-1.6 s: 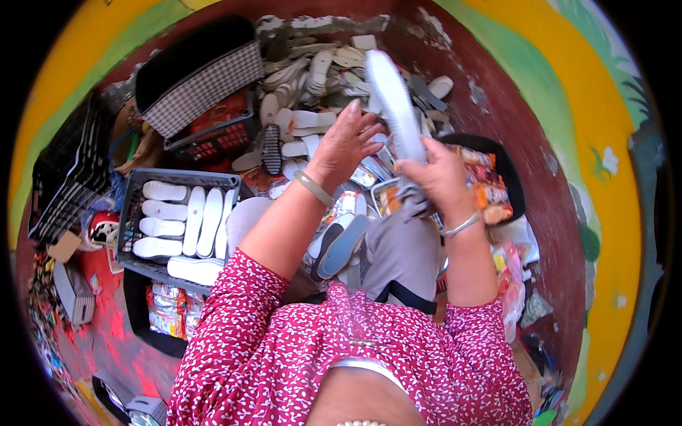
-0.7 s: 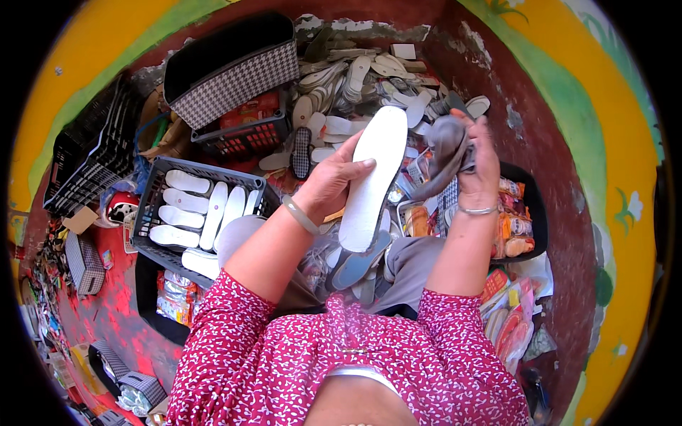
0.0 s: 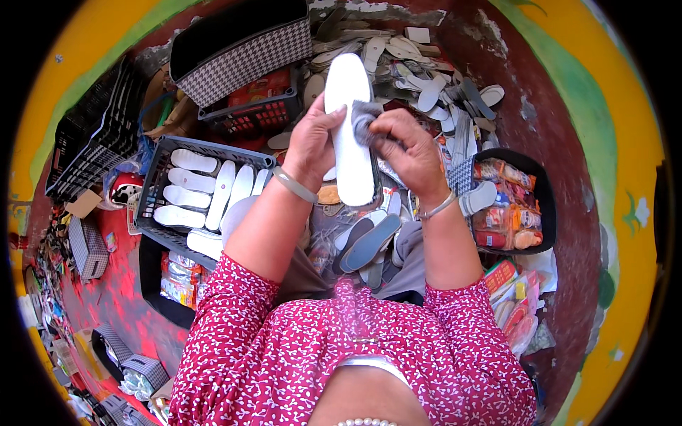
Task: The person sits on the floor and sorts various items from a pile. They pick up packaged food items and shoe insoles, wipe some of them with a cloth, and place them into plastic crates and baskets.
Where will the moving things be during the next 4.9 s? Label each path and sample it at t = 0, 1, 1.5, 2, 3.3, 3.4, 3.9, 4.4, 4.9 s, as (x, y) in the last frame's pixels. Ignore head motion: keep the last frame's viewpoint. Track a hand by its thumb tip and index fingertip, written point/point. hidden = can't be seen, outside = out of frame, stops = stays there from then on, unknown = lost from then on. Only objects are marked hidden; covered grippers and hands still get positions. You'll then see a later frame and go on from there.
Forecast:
gray wiping cloth: (365, 120) (391, 98) (408, 183) (371, 195) (355, 137) (352, 140) (370, 147) (457, 132) (434, 110)
stack of white insoles: (351, 130) (374, 158) (327, 110) (309, 105) (333, 108) (331, 106) (363, 110) (398, 166) (387, 151)
left hand: (345, 108)/(349, 86) (379, 142)/(380, 105) (311, 96)/(307, 67) (266, 81)/(307, 64) (319, 97)/(340, 97) (317, 97)/(340, 95) (351, 104)/(360, 93) (395, 162)/(397, 153) (387, 136)/(395, 131)
right hand: (377, 141)/(376, 129) (397, 110)/(401, 93) (398, 137)/(387, 144) (360, 147)/(346, 156) (344, 179)/(330, 148) (346, 175)/(336, 140) (362, 153)/(374, 118) (457, 130)/(451, 98) (438, 109)/(446, 86)

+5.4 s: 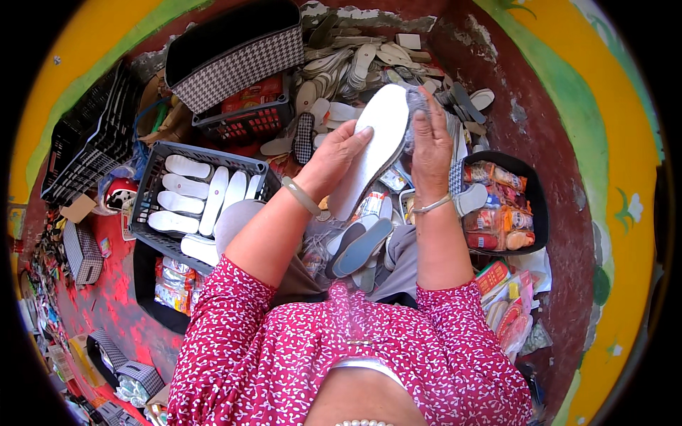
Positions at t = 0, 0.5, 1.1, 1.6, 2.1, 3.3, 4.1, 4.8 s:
gray wiping cloth: (416, 112) (335, 143) (336, 164) (313, 166) (343, 180) (351, 193) stops
stack of white insoles: (371, 151) (312, 122) (286, 111) (285, 108) (300, 105) (300, 120) (271, 115) (184, 175)
left hand: (371, 131)/(379, 129) (296, 102)/(307, 99) (259, 104)/(270, 95) (259, 100)/(271, 92) (267, 90)/(285, 80) (274, 89)/(307, 84) (267, 111)/(268, 97) (179, 183)/(176, 179)
right hand: (422, 112)/(422, 93) (339, 165)/(328, 141) (353, 176)/(335, 163) (338, 189)/(320, 184) (341, 157)/(344, 131) (342, 172)/(340, 139) (344, 157)/(335, 147) (339, 166)/(335, 172)

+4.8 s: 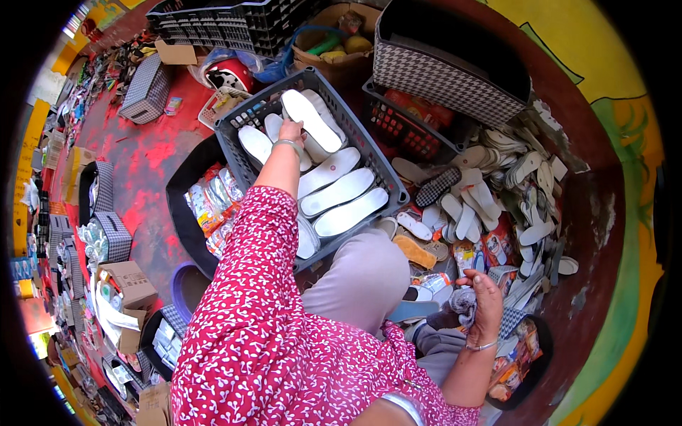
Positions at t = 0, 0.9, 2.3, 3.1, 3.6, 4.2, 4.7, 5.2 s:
gray wiping cloth: (461, 304) (452, 294) (485, 364) (484, 340) (493, 386) (525, 360) (563, 320) (547, 308)
stack of white insoles: (311, 119) (323, 117) hidden (330, 123) stops
stack of white insoles: (505, 350) (505, 350) (505, 350) (508, 343) (526, 384) (550, 291) (533, 292) (529, 297)
left hand: (300, 121)/(299, 115) (325, 122)/(308, 109) (540, 217)/(548, 208) (510, 288)/(508, 279) (513, 295)/(509, 288) (549, 283)/(547, 283) (503, 298)/(522, 281) (504, 293)/(521, 288)
right hand: (477, 276)/(466, 272) (464, 267)/(454, 265) (501, 357)/(497, 355) (500, 327)/(496, 332) (517, 376)/(512, 371) (500, 304)/(530, 278) (579, 336)/(583, 313) (558, 306)/(566, 293)

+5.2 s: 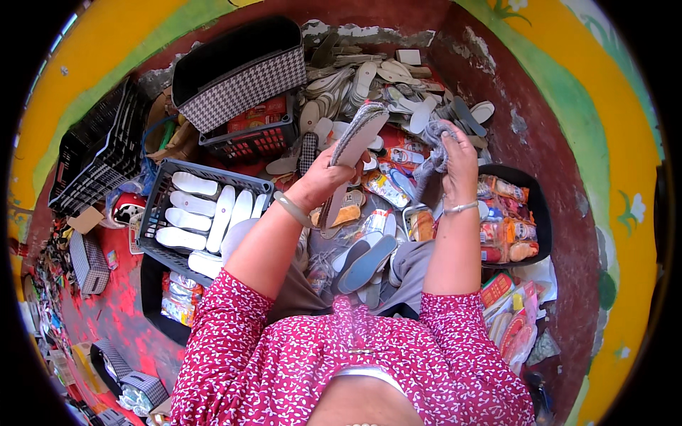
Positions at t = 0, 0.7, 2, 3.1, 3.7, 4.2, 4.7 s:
gray wiping cloth: (436, 147) (409, 132) (323, 167) (406, 126) (308, 206) (345, 216) (347, 217)
stack of white insoles: (352, 154) (369, 150) (302, 143) (360, 192) (299, 142) (285, 127) (300, 127)
left hand: (356, 174)/(369, 157) (349, 166)/(373, 136) (283, 114)/(305, 115) (370, 154)/(382, 167) (285, 110)/(302, 119) (251, 106)/(275, 89) (290, 107)/(320, 108)
right hand: (443, 135)/(440, 121) (423, 143)/(421, 128) (342, 187)/(326, 177) (413, 135)/(410, 120) (335, 221)/(317, 225) (346, 204)/(334, 204) (345, 204)/(338, 204)

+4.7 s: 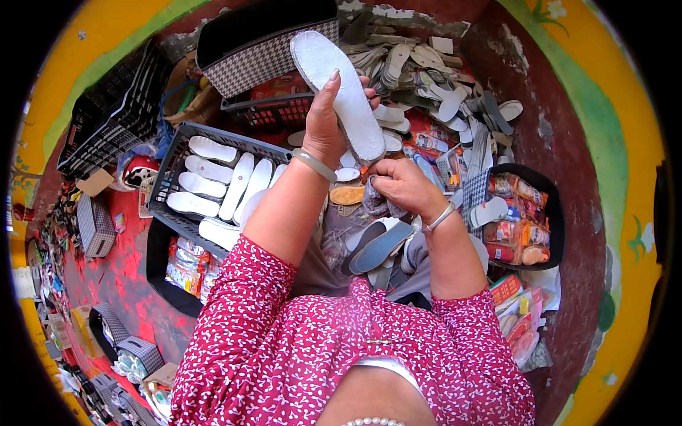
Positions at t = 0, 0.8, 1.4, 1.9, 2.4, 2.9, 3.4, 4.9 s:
gray wiping cloth: (376, 196) (384, 169) (397, 186) (465, 103) (398, 111) (352, 162) (412, 130) (382, 196)
stack of white insoles: (340, 98) (347, 85) (349, 93) (406, 151) (389, 142) (338, 101) (359, 114) (215, 174)
left hand: (332, 75)/(362, 81) (371, 90)/(368, 81) (327, 76)/(351, 75) (404, 120)/(413, 132) (383, 111)/(397, 116) (318, 79)/(333, 89) (334, 85)/(352, 88) (200, 179)/(200, 178)
right hand: (377, 183)/(369, 182) (386, 148)/(377, 147) (400, 148)/(386, 150) (474, 111)/(484, 87) (410, 136)/(400, 112) (375, 193)/(357, 190) (425, 153)/(408, 133) (397, 194)/(381, 192)

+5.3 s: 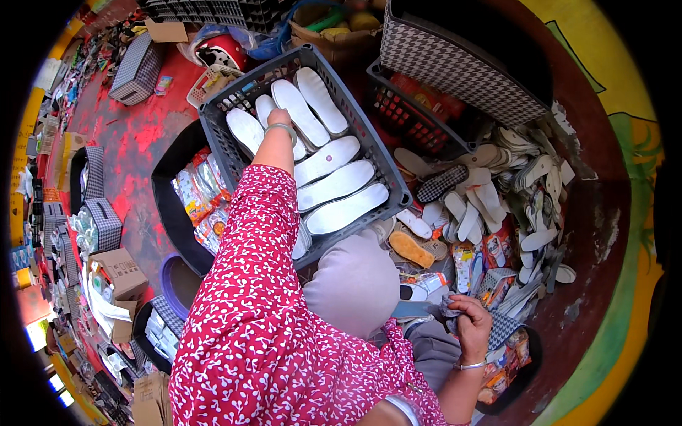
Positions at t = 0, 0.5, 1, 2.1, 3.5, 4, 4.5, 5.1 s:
gray wiping cloth: (450, 307) (450, 306) (449, 306) (443, 304) (504, 351) (470, 357) (520, 354) (536, 316)
stack of white insoles: (299, 113) (301, 114) (296, 114) (300, 115) (339, 134) stops
white insoles with red sticker: (493, 349) (493, 349) (493, 349) (493, 349) (493, 349) (493, 349) (545, 339) (540, 286)
left hand: (283, 109)/(283, 109) (283, 111)/(284, 112) (280, 111)/(274, 109) (301, 112)/(289, 99) (286, 130)/(276, 123) (347, 113)/(344, 107) (545, 247)/(540, 241) (538, 288)/(537, 283)
right hand: (463, 318)/(453, 307) (461, 316)/(452, 305) (459, 316)/(450, 306) (457, 314)/(447, 303) (514, 357)/(513, 351) (496, 343)/(491, 343) (541, 341)/(538, 337) (558, 295)/(558, 280)

